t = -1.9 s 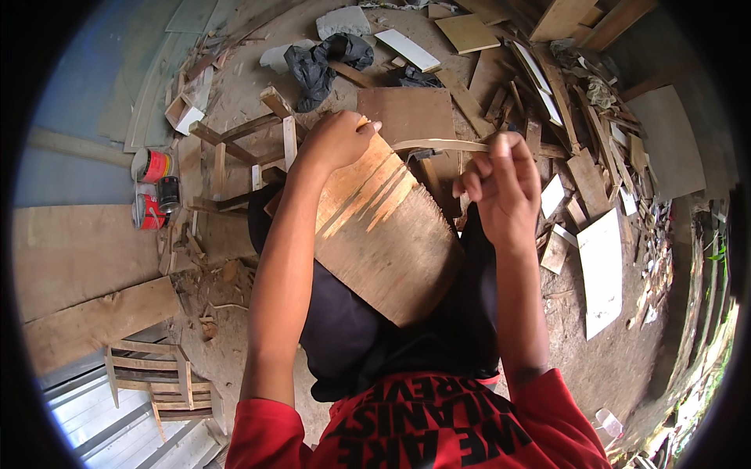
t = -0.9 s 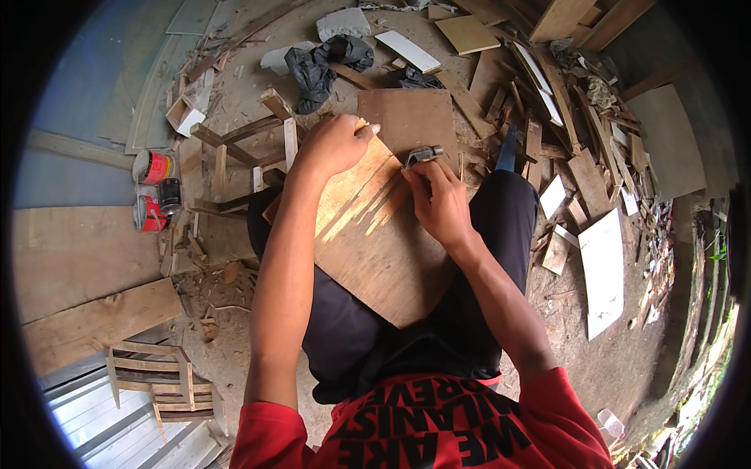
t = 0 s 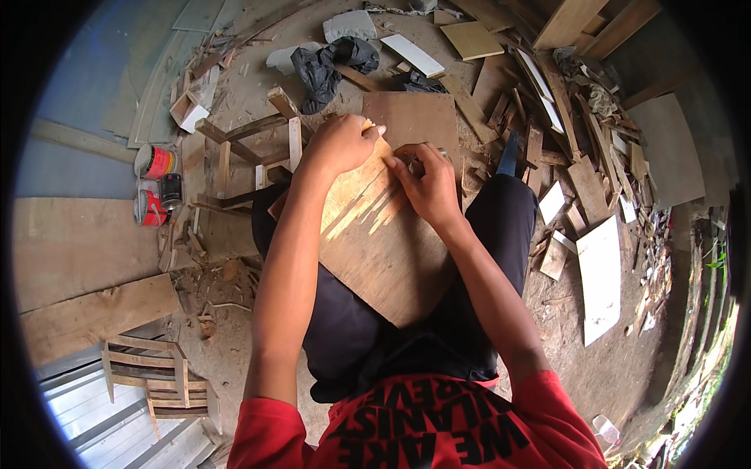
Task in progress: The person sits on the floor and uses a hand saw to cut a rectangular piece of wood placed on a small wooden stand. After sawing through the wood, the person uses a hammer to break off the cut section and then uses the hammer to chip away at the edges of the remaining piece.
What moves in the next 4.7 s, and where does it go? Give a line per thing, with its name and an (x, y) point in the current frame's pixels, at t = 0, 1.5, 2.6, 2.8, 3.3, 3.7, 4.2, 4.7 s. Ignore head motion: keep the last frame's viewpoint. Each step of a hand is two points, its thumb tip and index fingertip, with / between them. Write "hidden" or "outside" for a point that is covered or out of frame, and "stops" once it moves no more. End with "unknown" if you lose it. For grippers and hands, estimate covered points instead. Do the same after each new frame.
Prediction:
plywood board with peeling veneer: (373, 232) (370, 232) (372, 236) (376, 236) (390, 231) (414, 234) (417, 237) (413, 240)
thin veneer strip: hidden hidden (443, 231) (484, 130) hidden hidden hidden hidden
left hand: (381, 127)/(360, 137) (378, 130)/(358, 141) (378, 136)/(359, 145) (379, 136)/(358, 145) (392, 129)/(368, 139) (445, 142)/(409, 147) (455, 152)/(422, 156) (450, 153)/(418, 154)
right hand: (400, 158)/(407, 151) (496, 151)/(493, 146) (446, 209)/(450, 209) (512, 141)/(514, 148) (481, 198)/(482, 188) (459, 222)/(467, 208) (471, 231)/(477, 227) (460, 236)/(470, 229)

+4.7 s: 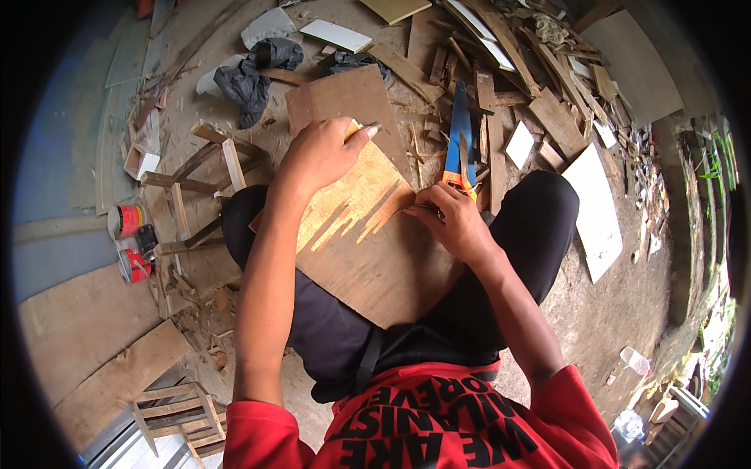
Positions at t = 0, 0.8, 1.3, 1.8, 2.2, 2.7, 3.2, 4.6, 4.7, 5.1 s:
right hand: (411, 214)/(421, 202) (404, 227)/(412, 218) (439, 273)/(438, 266) (458, 202)/(464, 163) (424, 218)/(421, 207) (432, 232)/(427, 220) (423, 238)/(426, 232) (427, 224)/(429, 212) (431, 223)/(434, 215) (433, 232)/(434, 224)

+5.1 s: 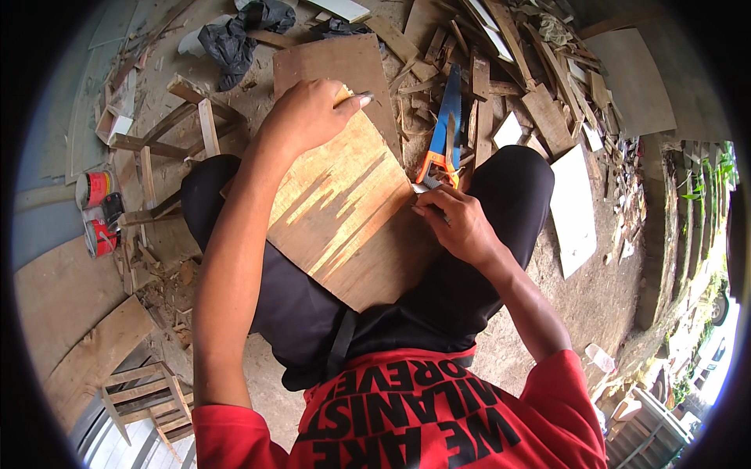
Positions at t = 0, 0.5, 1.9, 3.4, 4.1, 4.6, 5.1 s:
left hand: (364, 100)/(329, 108) (359, 101)/(326, 107) (364, 103)/(324, 111) (346, 104)/(311, 111) (349, 103)/(311, 113) (355, 103)/(320, 112) (345, 102)/(309, 114)
right hand: (422, 211)/(423, 203) (418, 212)/(419, 204) (423, 241)/(424, 234) (410, 286)/(410, 281) (431, 230)/(431, 223) (418, 283)/(417, 274) (427, 241)/(434, 218)

